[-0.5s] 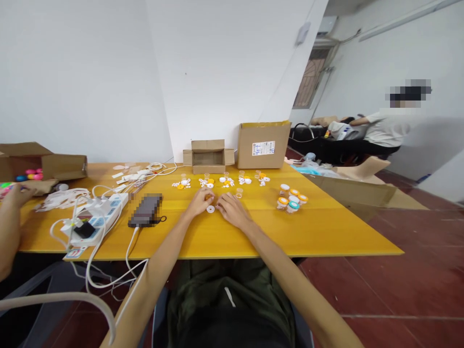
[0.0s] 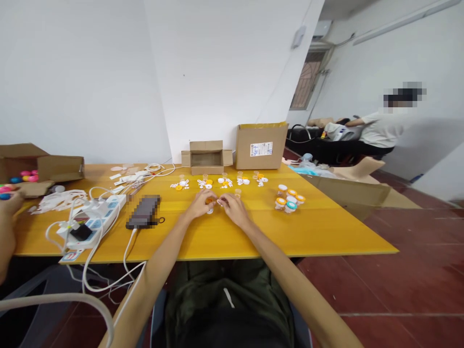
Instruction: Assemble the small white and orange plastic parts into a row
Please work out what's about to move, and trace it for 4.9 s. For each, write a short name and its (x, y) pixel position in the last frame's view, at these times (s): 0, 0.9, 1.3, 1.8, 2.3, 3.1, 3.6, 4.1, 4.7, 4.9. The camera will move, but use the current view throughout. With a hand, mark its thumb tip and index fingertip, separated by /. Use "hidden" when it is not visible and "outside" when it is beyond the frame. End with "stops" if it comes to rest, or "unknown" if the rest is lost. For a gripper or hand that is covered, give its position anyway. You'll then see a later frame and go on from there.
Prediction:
left hand: (213, 203)/(217, 202) (215, 205)/(218, 205) (215, 206)/(218, 205) (215, 205)/(217, 206) (214, 205)/(218, 206) (215, 201)/(219, 202) (214, 193)/(217, 193) (206, 186)/(210, 190) (209, 188)/(210, 193) (210, 187)/(211, 193)
right hand: (218, 200)/(216, 204) (219, 204)/(217, 206) (218, 203)/(216, 206) (219, 202)/(218, 206) (218, 204)/(215, 209) (230, 192)/(231, 187) (215, 201)/(216, 194) (200, 212)/(204, 199) (201, 210)/(201, 195) (202, 208)/(201, 195)

